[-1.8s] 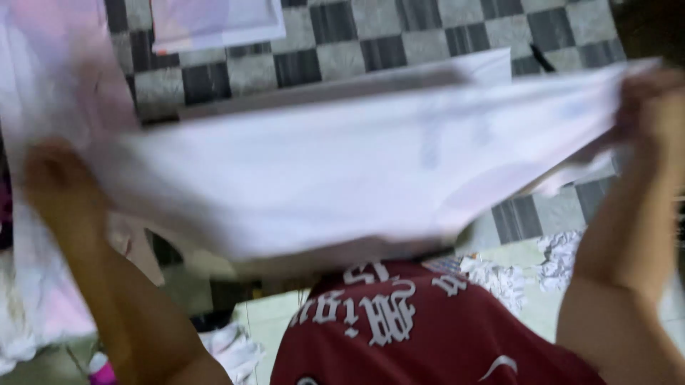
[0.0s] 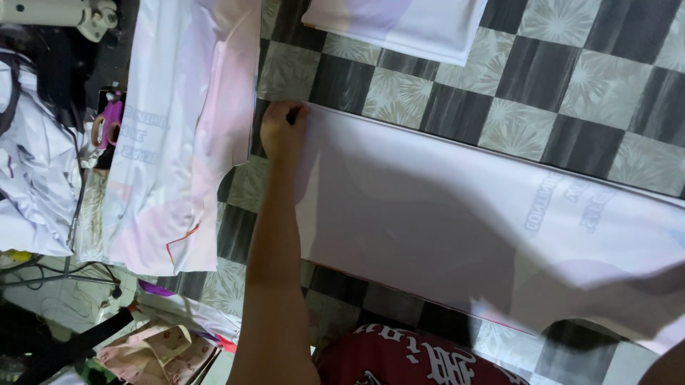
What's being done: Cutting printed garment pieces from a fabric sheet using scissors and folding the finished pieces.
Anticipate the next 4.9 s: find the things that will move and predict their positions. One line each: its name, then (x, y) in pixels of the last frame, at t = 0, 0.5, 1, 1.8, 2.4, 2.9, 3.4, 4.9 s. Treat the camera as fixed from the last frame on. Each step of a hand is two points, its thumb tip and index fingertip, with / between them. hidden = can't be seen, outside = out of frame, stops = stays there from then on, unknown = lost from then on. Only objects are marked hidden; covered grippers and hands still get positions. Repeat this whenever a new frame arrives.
pastel garment panel with outlined lettering: (471, 225) (469, 222) (478, 229) (465, 218) (481, 222) (498, 217) (627, 261) (462, 275)
left hand: (305, 107)/(299, 106) (299, 104)/(297, 103) (338, 137)/(337, 113) (327, 121)/(338, 102) (321, 113)/(324, 101) (302, 89)/(300, 85) (230, 164)/(242, 160) (297, 143)/(308, 133)

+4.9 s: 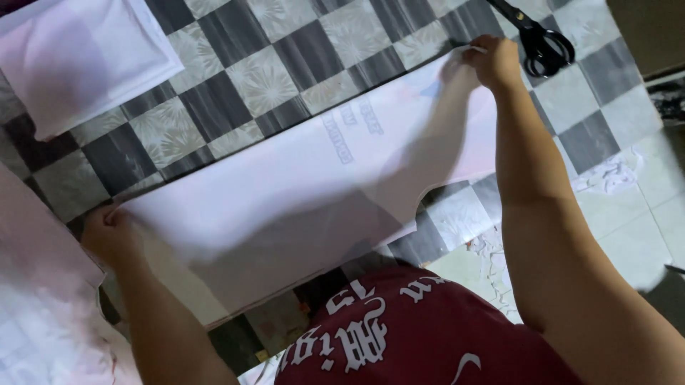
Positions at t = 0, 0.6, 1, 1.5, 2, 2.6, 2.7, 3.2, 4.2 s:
pastel garment panel with outlined lettering: (305, 192) (302, 183) (280, 217) (304, 220) (421, 211) stops
large black scissors: (532, 34) (532, 34) (532, 34) (520, 33) (508, 31) (559, 102) (555, 99) (551, 70) (456, 26)
left hand: (113, 222)/(116, 208) (138, 211)/(133, 194) (293, 207)/(303, 194) (289, 204)/(267, 184) (497, 146)/(495, 138) (513, 113)/(503, 114) (511, 109)/(505, 113) (519, 81)/(508, 89) (516, 100)/(506, 87)
right hand: (465, 55)/(469, 46) (450, 64)/(453, 63) (368, 191)/(368, 183) (499, 152)/(491, 142) (537, 65)/(552, 38) (626, 115)/(609, 112) (622, 107)/(609, 108) (622, 69)/(603, 72) (504, 45)/(511, 24)

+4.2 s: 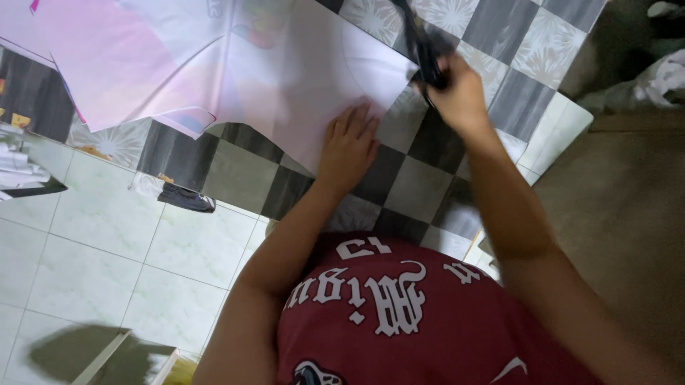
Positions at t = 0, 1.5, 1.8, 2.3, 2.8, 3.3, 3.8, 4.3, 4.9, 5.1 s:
pastel garment panel with colorful print: (305, 80) (304, 83) (299, 81) (296, 80) (290, 80) (289, 77) (273, 67) (269, 63) (267, 49) (268, 49)
large black scissors: (421, 48) (427, 146) (420, 152) (400, 140) (387, 144) (374, 134) (366, 136) (333, 105) (312, 89) (305, 73)
left hand: (374, 139)/(376, 117) (371, 128)/(368, 127) (372, 128)/(368, 127) (372, 129)/(367, 128) (371, 126)/(367, 129) (367, 127)/(364, 130) (318, 105)/(319, 92) (269, 122)/(259, 65) (270, 116)/(257, 61) (269, 116)/(257, 61)
right hand: (416, 88)/(436, 77) (448, 173)/(447, 166) (437, 179)/(437, 176) (411, 164)/(418, 167) (397, 174)/(404, 175) (376, 153)/(384, 165) (365, 155)/(372, 163) (332, 135)/(338, 147) (308, 122)/(316, 135) (302, 103)/(310, 119)

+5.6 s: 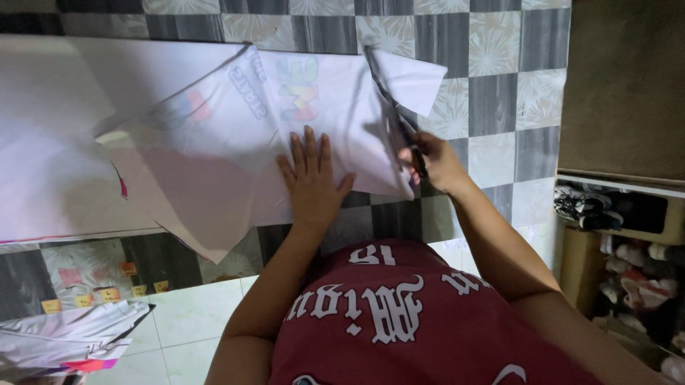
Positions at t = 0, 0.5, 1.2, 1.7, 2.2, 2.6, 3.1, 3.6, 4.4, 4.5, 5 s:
pastel garment panel with outlined lettering: (134, 144) (134, 144) (157, 153) (176, 156) (168, 158) (186, 163) (202, 160) (212, 157) (230, 161) (228, 149) (217, 136)
pastel garment panel with colorful print: (326, 120) (344, 135) (344, 135) (344, 135) (344, 135) (344, 135) (344, 135) hidden hidden hidden hidden
large black scissors: (398, 120) (452, 96) (524, 84) (494, 36) (519, 72) stops
small pale fabric scrap: (414, 81) (446, 131) hidden hidden hidden hidden hidden hidden hidden hidden hidden
left hand: (354, 173)/(326, 135) (232, 144)/(197, 126) (133, 134)/(127, 131) (158, 137)/(150, 128) (264, 125)/(272, 98) (347, 94)/(330, 67) (331, 181)/(331, 162) (417, 194)/(432, 183) (350, 210)/(357, 196) (295, 207)/(292, 193) outside
right hand: (396, 149)/(407, 147) (461, 142)/(478, 121) (525, 128)/(547, 120) (503, 79)/(495, 65) (480, 102)/(484, 106) (372, 92)/(347, 99) (386, 84)/(373, 65) (448, 74)/(435, 61) (426, 201)/(420, 174) (425, 196)/(420, 180) (362, 178)/(339, 154)

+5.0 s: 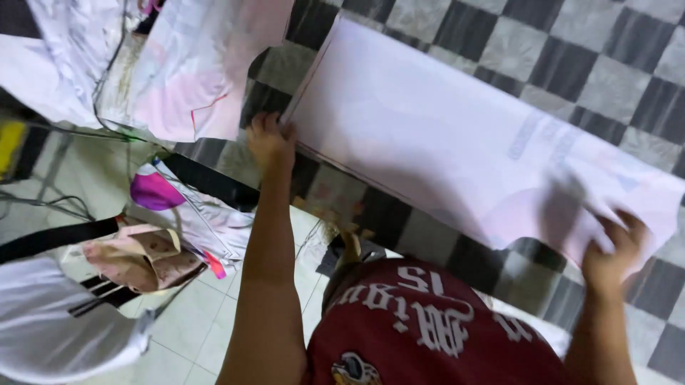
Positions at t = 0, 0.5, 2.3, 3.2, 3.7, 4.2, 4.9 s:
pastel garment panel with outlined lettering: (471, 155) (416, 121) (557, 185) (578, 215) (582, 139) (487, 29) (399, 80)
left hand: (291, 128)/(275, 118) (274, 120)/(271, 115) (604, 275)/(640, 274) (470, 220)/(455, 208) (478, 87)/(483, 69) (354, 28)/(361, 29) (343, 38)/(350, 21)
right hand: (596, 240)/(592, 211) (338, 25)/(340, 20) outside/(670, 158) (512, 139)/(520, 105) (641, 72)/(659, 44) unknown

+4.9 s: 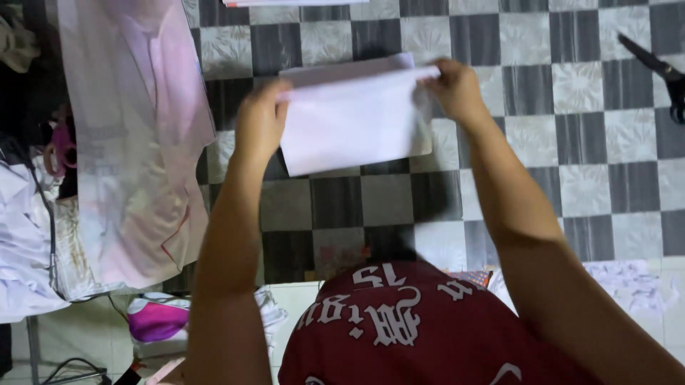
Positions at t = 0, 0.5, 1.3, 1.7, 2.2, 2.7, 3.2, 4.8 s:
pastel garment panel with outlined lettering: (359, 118) (348, 102) outside outside outside hidden hidden hidden
white fabric sheet with magenta print: (166, 323) (166, 323) (166, 323) (166, 323) (166, 323) (248, 124) (285, 128) (533, 163)
left hand: (288, 106)/(287, 88) (301, 123)/(292, 124) outside outside (199, 188)/(164, 181) (288, 175)/(282, 166) (293, 199)/(294, 197) outside
right hand: (423, 85)/(434, 80) (397, 108)/(414, 105) outside outside (362, 132)/(355, 112) (534, 279)/(544, 266) (590, 365)/(597, 355) outside

